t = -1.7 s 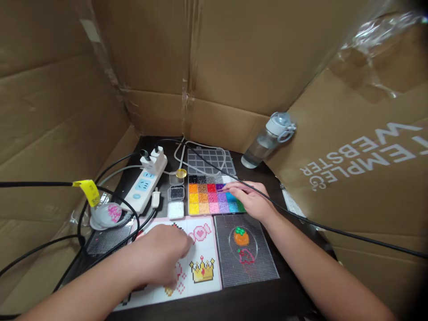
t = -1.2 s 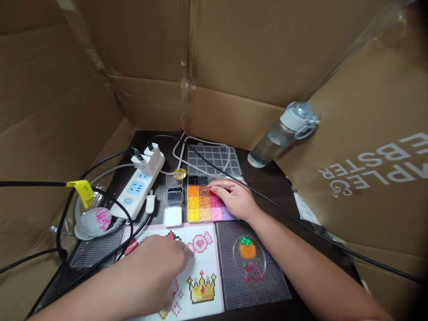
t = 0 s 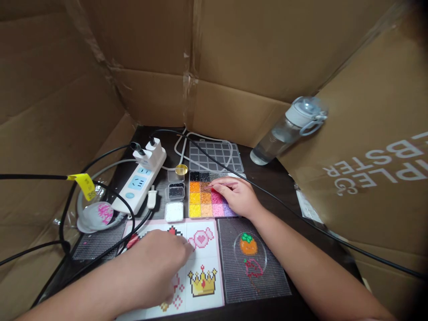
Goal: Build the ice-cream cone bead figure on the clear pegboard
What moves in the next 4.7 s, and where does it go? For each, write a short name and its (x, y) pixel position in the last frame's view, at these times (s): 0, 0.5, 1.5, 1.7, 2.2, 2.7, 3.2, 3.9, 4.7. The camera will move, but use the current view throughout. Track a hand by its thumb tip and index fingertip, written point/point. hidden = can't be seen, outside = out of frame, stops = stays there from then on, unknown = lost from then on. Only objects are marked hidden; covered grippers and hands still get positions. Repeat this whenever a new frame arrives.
pink tweezers: (223, 183) (227, 180) (299, 284) (296, 288) (298, 302) (296, 300) (309, 299) (304, 293) (304, 294)
left hand: (166, 289)/(178, 269) (165, 300)/(178, 272) (165, 290)/(175, 271) (166, 277)/(174, 270) (169, 277)/(175, 272) (169, 278)/(176, 271) (171, 288)/(177, 272) stops
right hand: (213, 183)/(209, 186) (219, 177)/(212, 183) (298, 282)/(285, 281) (294, 286)/(282, 287) (291, 295)/(278, 295) (289, 295)/(282, 295) (292, 289)/(287, 295) (292, 286)/(291, 291) (292, 287)/(291, 290)

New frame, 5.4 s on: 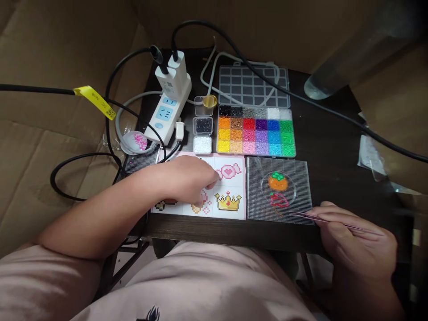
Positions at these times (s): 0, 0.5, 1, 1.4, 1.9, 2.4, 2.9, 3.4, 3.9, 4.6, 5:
pink tweezers: (333, 222) (331, 151) (270, 110) (264, 112) (262, 114) (262, 116) (275, 110) (332, 182) (329, 218) (325, 216) (323, 216)
left hand: (200, 198)/(204, 191) (195, 205)/(204, 191) (196, 202)/(204, 191) (196, 201)/(204, 191) (196, 200)/(204, 191) (198, 201)/(205, 191) (197, 206)/(204, 191) (197, 193)/(202, 190) stops
right hand: (321, 217)/(318, 219) (332, 146)/(313, 149) (260, 106)/(249, 115) (252, 110)/(244, 116) (249, 114)/(241, 119) (253, 111)/(243, 118) (271, 105)/(261, 113) (326, 176)/(308, 180) (321, 214)/(307, 217) (317, 214)/(307, 215) (316, 215)/(306, 214)

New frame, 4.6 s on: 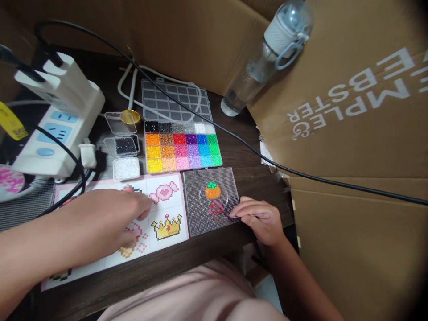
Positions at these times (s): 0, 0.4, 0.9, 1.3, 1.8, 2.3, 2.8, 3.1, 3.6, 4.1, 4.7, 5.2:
pink tweezers: (245, 217) (244, 217) (245, 216) (246, 216) (251, 209) (201, 131) (186, 133) (184, 133) (182, 133) (181, 133) (184, 133) (180, 135)
right hand: (240, 216)/(234, 219) (240, 217)/(234, 219) (241, 216)/(235, 219) (241, 216)/(235, 219) (249, 208)/(243, 211) (191, 129)/(187, 134) (174, 131)/(170, 137) (172, 132)/(169, 137) (171, 133)/(168, 138) (171, 133)/(166, 139) (173, 131)/(167, 137) (171, 134)/(166, 139)

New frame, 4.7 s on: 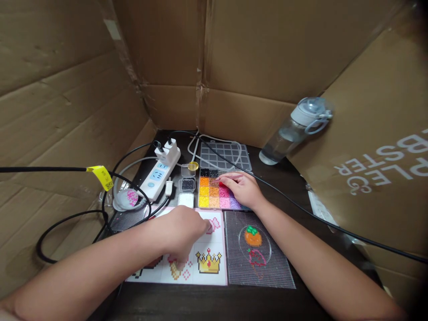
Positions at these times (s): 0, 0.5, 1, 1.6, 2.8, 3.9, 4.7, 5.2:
pink tweezers: (229, 178) (226, 179) (225, 179) (244, 179) (303, 256) (300, 259) (296, 281) (293, 279)
left hand: (177, 266)/(208, 231) (177, 265)/(207, 231) (178, 268)/(208, 230) (176, 268)/(209, 225) (181, 260)/(212, 224) (181, 258)/(212, 224) (182, 251)/(209, 224) (182, 252)/(210, 223)
right hand: (221, 176)/(216, 180) (219, 179)/(215, 182) (218, 178)/(214, 183) (236, 176)/(231, 181) (299, 257)/(300, 254) (290, 255)/(288, 255) (290, 278)/(283, 278) (288, 276)/(281, 279)

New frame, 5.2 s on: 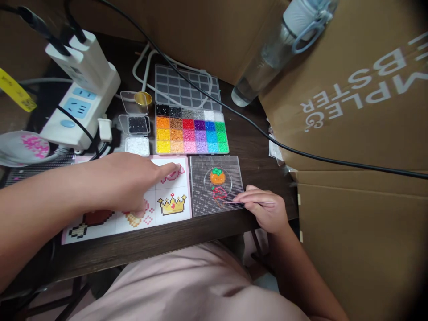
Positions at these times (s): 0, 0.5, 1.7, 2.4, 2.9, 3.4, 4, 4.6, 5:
pink tweezers: (247, 202) (262, 198) hidden (258, 196) (258, 195) (255, 190) stops
left hand: (139, 202)/(174, 170) (140, 208)/(176, 172) (141, 206)/(167, 180) (140, 203)/(167, 177) stops
right hand: (244, 202)/(238, 205) (253, 197)/(250, 198) unknown

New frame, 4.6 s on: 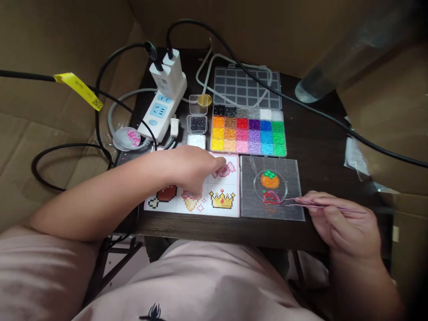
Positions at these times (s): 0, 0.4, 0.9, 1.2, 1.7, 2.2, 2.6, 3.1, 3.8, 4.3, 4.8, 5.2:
pink tweezers: (322, 206) (318, 205) (329, 167) (284, 119) (256, 112) stops
right hand: (319, 204)/(316, 204) (318, 204)/(312, 202) (334, 165)/(321, 161) (277, 112)/(266, 119) (249, 108)/(239, 115) (252, 110)/(241, 117) (248, 108)/(239, 115) stops

